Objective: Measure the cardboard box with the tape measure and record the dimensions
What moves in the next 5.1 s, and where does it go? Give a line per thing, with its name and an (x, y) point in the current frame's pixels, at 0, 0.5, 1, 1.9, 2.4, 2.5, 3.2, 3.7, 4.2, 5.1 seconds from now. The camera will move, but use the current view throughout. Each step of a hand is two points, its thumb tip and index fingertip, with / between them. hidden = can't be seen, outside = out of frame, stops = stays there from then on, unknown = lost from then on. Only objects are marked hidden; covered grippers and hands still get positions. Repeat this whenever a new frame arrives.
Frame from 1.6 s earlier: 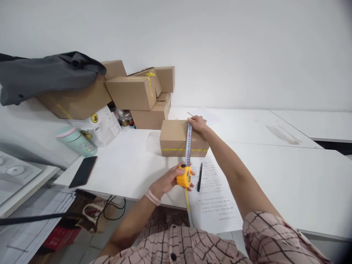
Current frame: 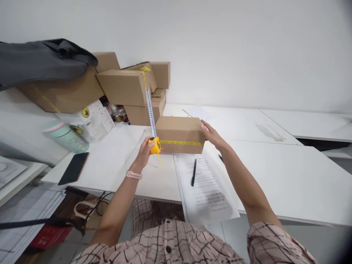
yellow tape measure: (155, 145) (168, 151) (186, 173) (186, 173) (168, 184) (167, 184) (176, 204) (159, 162) (154, 159) (154, 159)
small cardboard box with yellow tape: (180, 135) (180, 129) (179, 127) (178, 127) (178, 132) stops
black pen: (194, 173) (194, 173) (194, 173) (194, 173) (194, 173) (194, 173) (194, 173) (194, 172) (193, 175) (199, 183)
printed paper sheets: (205, 186) (205, 186) (205, 186) (205, 186) (205, 186) (205, 186) (205, 186) (205, 186) (205, 186) (196, 186)
left hand: (156, 142)/(155, 138) (170, 149)/(168, 142) (190, 171)/(188, 165) (189, 172)/(187, 165) (171, 185)/(168, 173) (170, 186)/(168, 174) (180, 214)/(171, 182) (162, 170)/(159, 155) (174, 185)/(181, 173) (175, 186)/(183, 178)
right hand: (201, 124)/(201, 119) (193, 113)/(190, 118) (190, 105)/(189, 116) (187, 108)/(190, 116) (184, 116)/(190, 118) (184, 124)/(189, 124) (202, 149)/(195, 162) (193, 162)/(198, 161) (197, 163)/(195, 164) (200, 169)/(196, 168)

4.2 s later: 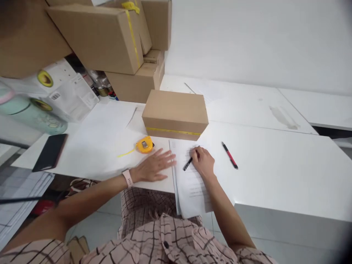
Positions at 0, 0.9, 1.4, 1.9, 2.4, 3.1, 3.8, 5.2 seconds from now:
black pen: (190, 161) (195, 169) (188, 162) (189, 141) stops
left hand: (167, 175)/(176, 161) (169, 176)/(178, 168) (173, 173)/(178, 163) (173, 170)/(175, 157) stops
right hand: (195, 150)/(193, 150) (198, 156)/(194, 155) (192, 162)/(191, 158) (175, 140)/(176, 143) (175, 143)/(178, 146) (175, 143)/(178, 146) (176, 143)/(179, 146) (179, 143)/(180, 146)

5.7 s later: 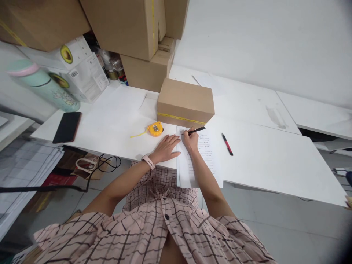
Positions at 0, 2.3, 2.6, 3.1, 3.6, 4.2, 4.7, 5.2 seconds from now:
yellow tape measure: (156, 129) (145, 82) (146, 83) (144, 86) (166, 141) (178, 111) (177, 118) (149, 114)
black pen: (195, 131) (211, 157) stops
right hand: (186, 131)/(187, 133) (207, 98)/(210, 99) (204, 99)/(207, 105) (204, 100)/(207, 105) (206, 80)/(204, 89) (198, 85)/(193, 89) (186, 92)/(184, 95) (221, 102)/(210, 101)

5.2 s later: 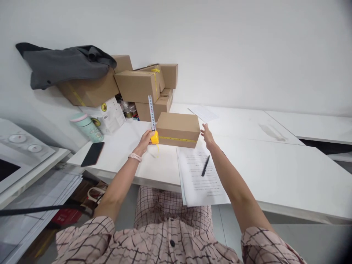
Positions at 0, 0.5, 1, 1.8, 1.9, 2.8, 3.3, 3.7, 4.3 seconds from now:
yellow tape measure: (155, 138) (158, 124) (181, 159) (184, 166) (184, 165) (158, 154) (170, 192) (171, 175) (159, 155)
small cardboard box with yellow tape: (178, 130) (180, 128) (179, 129) (179, 129) (179, 129) (182, 136) (181, 132) stops
black pen: (206, 166) (206, 166) (206, 166) (206, 166) (206, 166) (206, 166) (206, 166) (206, 166) (200, 161)
left hand: (156, 133)/(154, 134) (158, 117)/(156, 119) (184, 152)/(183, 154) (187, 161)/(186, 158) (187, 160)/(186, 158) (157, 150)/(157, 148) (172, 196)/(174, 185) (174, 180)/(169, 160) (177, 164)/(178, 156)
right hand: (207, 124)/(201, 124) (194, 114)/(197, 114) (196, 119)/(192, 112) (194, 119)/(187, 113) (194, 119)/(187, 113) (191, 136)/(194, 130) (200, 135)/(194, 135) (183, 161)/(182, 161) (199, 159)/(197, 158)

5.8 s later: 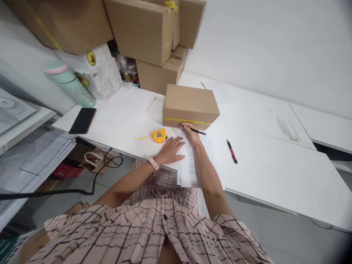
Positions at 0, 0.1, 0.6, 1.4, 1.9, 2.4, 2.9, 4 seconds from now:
right hand: (185, 126)/(183, 126) (185, 125)/(184, 126) (188, 132)/(189, 136) stops

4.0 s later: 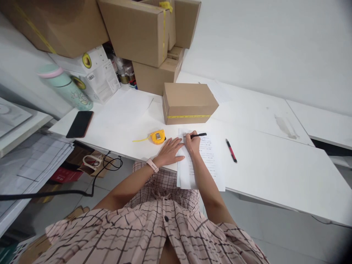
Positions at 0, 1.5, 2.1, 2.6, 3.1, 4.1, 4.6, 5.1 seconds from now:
yellow tape measure: (158, 137) (175, 120) (157, 92) (174, 89) (177, 93) (174, 92) (174, 89) (193, 128)
small cardboard box with yellow tape: (189, 103) (189, 103) (190, 103) (212, 106) (211, 112) (210, 111) (209, 109) (215, 108)
left hand: (184, 157)/(184, 145) (178, 123)/(175, 113) (161, 83)/(161, 86) (180, 79)/(181, 86) (186, 86)/(183, 91) unknown
right hand: (188, 134)/(190, 137) (213, 111)/(212, 115) (212, 88)/(211, 93) (236, 93)/(229, 101) (234, 104)/(228, 109) (233, 105)/(229, 112) (232, 105)/(229, 112) (244, 83)/(237, 90)

